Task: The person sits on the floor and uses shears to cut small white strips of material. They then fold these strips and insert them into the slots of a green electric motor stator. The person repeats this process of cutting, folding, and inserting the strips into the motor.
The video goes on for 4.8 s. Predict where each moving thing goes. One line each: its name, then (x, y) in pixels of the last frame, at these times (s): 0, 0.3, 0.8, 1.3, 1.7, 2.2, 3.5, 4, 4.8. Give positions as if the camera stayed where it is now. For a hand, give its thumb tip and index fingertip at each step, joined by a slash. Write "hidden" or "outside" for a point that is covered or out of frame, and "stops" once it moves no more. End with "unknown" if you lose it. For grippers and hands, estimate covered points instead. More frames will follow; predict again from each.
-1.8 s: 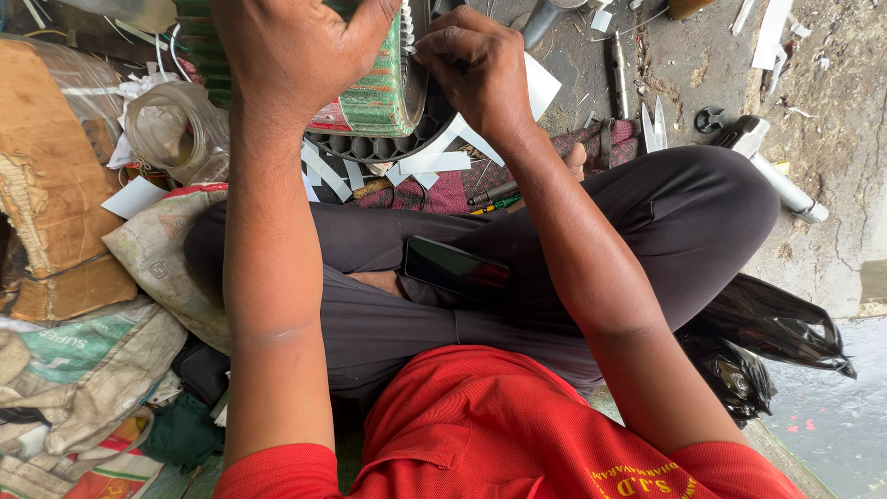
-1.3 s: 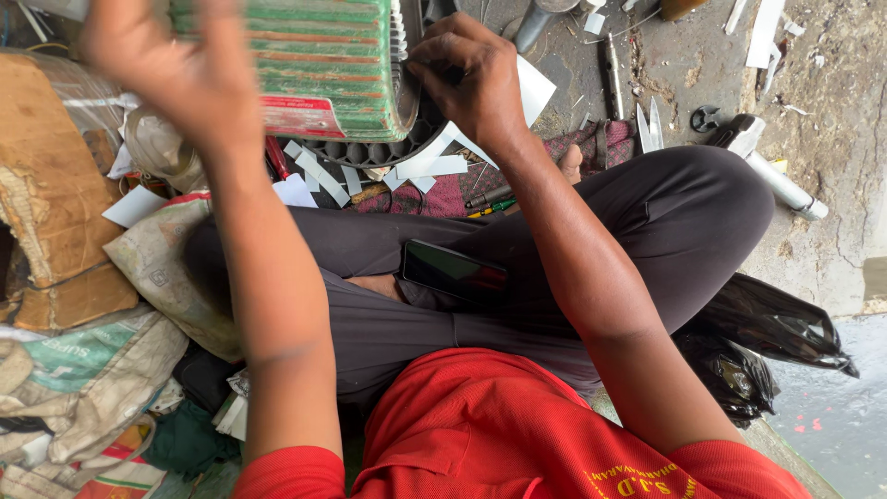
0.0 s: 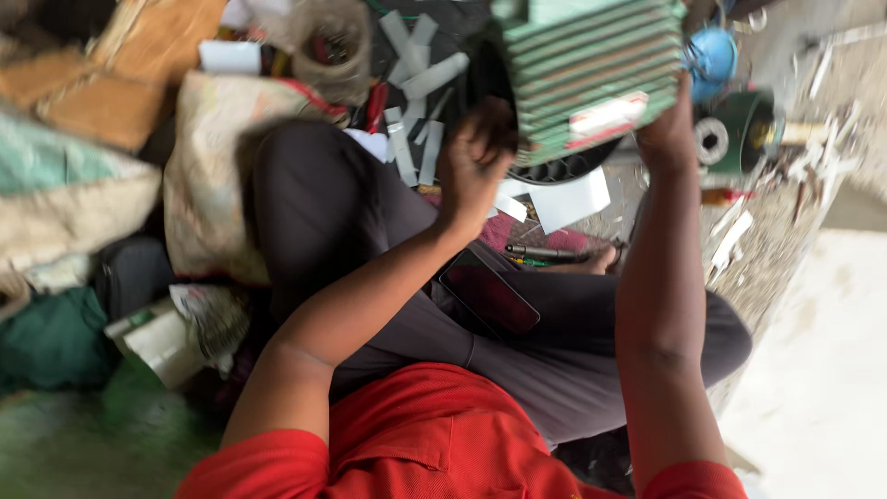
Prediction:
green electric motor stator: (589, 69) (598, 70) (591, 55) (599, 57) (566, 81) (597, 89) (769, 125) stops
small white insulation strip: hidden hidden hidden hidden hidden (508, 178) (674, 226) (671, 246) (683, 240)
left hand: (514, 145)/(502, 105) (509, 120)/(508, 110) (512, 99)/(512, 85) (518, 87)/(516, 78) (497, 59)/(492, 47) (545, 125)/(525, 86) (694, 208)/(704, 182) (704, 205)/(711, 187) (707, 211)/(712, 194)
right hand: (646, 74)/(642, 56) (667, 67)/(637, 51) (658, 46)/(641, 33) (662, 63)/(656, 45) (647, 132)/(643, 128) (514, 196)/(520, 173) (704, 212)/(729, 186) (716, 217)/(733, 213) (713, 218)/(720, 208)

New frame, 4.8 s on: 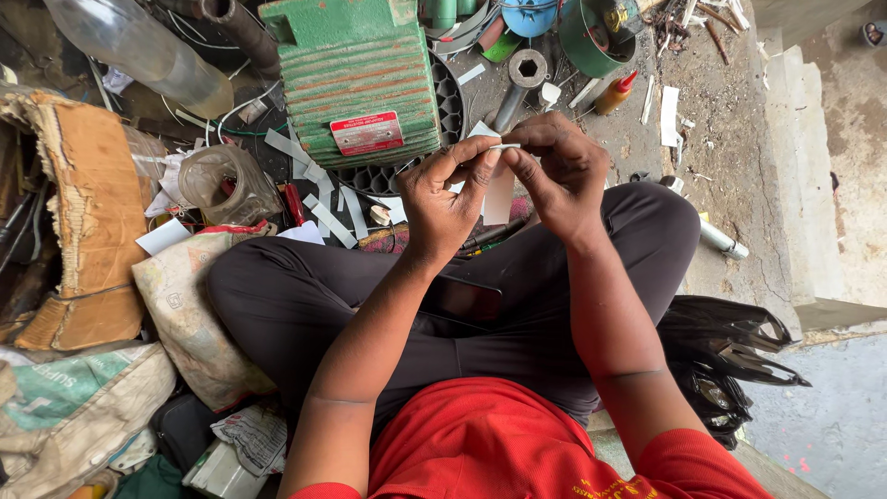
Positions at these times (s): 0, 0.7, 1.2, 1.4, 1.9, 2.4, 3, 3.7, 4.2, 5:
small white insulation strip: (499, 183) (502, 186) (509, 183) (507, 184) (490, 190) (486, 181) (492, 189) (480, 188) (475, 205) (489, 205)
left hand: (494, 152)/(492, 138) (489, 157)/(492, 147) (491, 157)/(493, 152) (496, 164)/(493, 157) (468, 168)/(468, 159) (479, 166)/(473, 154) (477, 160)/(473, 149) (458, 199)/(445, 165) (469, 175)/(466, 159) (471, 176)/(470, 165)
right hand: (506, 154)/(509, 143) (507, 154)/(511, 150) (506, 160)/(510, 150) (505, 159)/(511, 155) (498, 167)/(504, 159) (493, 165)/(498, 159) (498, 157)/(503, 158) (498, 152)/(499, 146) (488, 176)/(485, 169) (487, 170)/(491, 164)

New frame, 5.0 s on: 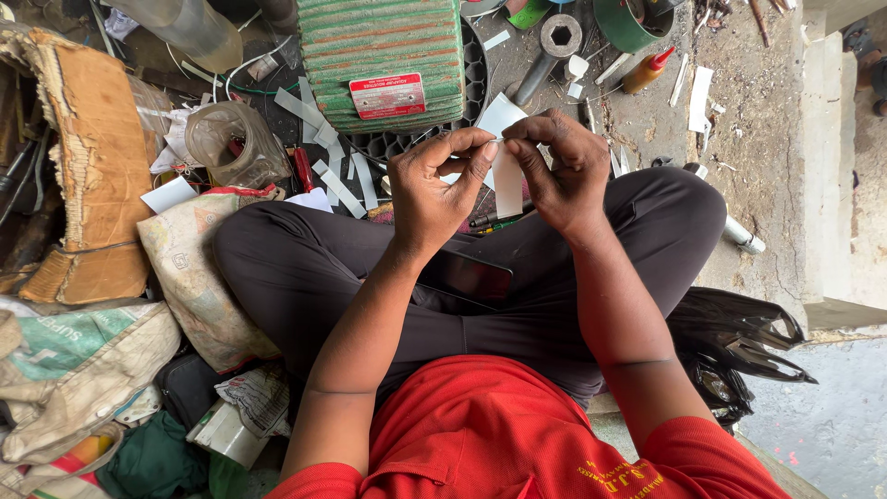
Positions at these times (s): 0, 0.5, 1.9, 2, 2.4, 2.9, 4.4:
small white insulation strip: (507, 179) (516, 181) (499, 174) (490, 168) (516, 164) (484, 139) (498, 123)
left hand: (492, 147)/(491, 135) (501, 148)/(500, 138) (487, 159)/(482, 146) (478, 161)/(474, 148) (451, 147)/(446, 131) (459, 145)/(461, 138) (493, 132)/(481, 122)
right hand: (508, 142)/(513, 136) (518, 142)/(520, 138) (500, 156)/(505, 148) (499, 156)/(504, 149) (522, 139)/(531, 131) (482, 163)/(490, 138) (505, 138)/(498, 104)

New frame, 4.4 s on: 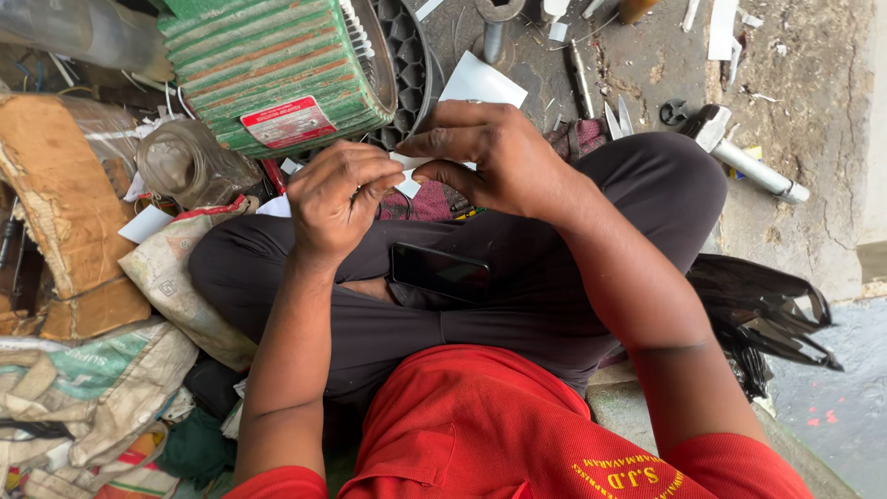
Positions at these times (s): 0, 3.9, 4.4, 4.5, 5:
green electric motor stator: (274, 69) (271, 67) (275, 56) (272, 49) (275, 56)
left hand: (407, 172)/(391, 164) outside outside outside (142, 66)/(162, 45)
right hand: (421, 179)/(401, 147) (378, 111)/(379, 100) (388, 104)/(387, 92) (383, 104)/(381, 89) (379, 94)/(374, 79)

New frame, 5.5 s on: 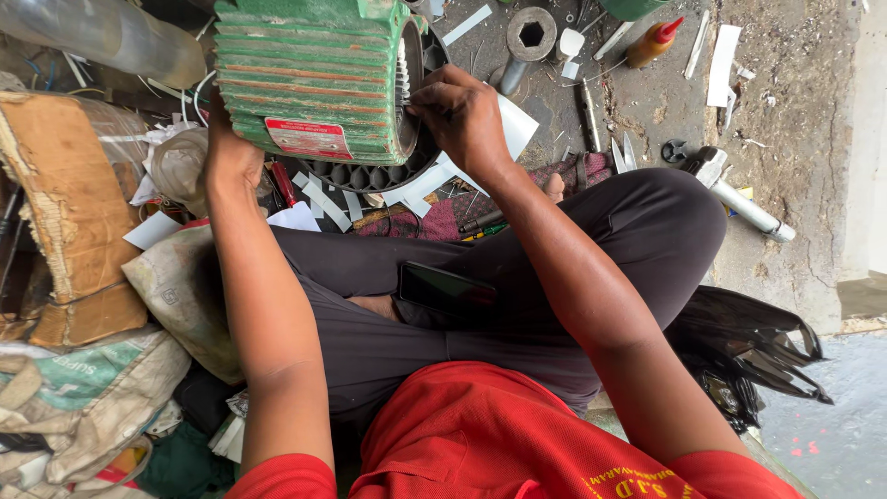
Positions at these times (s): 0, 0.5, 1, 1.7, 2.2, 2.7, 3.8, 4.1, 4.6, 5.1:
green electric motor stator: (316, 80) (313, 79) (341, 105) (384, 88) (411, 75) (420, 61) (422, 55) (364, 111) (333, 117) (333, 117)
left hand: (259, 92)/(253, 69) (267, 98)/(254, 71) (350, 164)/(323, 150) (422, 207)/(374, 181) (347, 149)/(354, 139) (347, 126)/(361, 124) (357, 136)/(351, 125) (295, 134)/(298, 122) (297, 134)/(274, 117) (349, 173)/(345, 170)
right hand: (413, 109)/(413, 99) (415, 106)/(413, 95) (459, 52)/(440, 44) (460, 3)/outside outside outside outside (541, 60)/(531, 46) (415, 186)/(431, 155) (490, 178)/(490, 150)

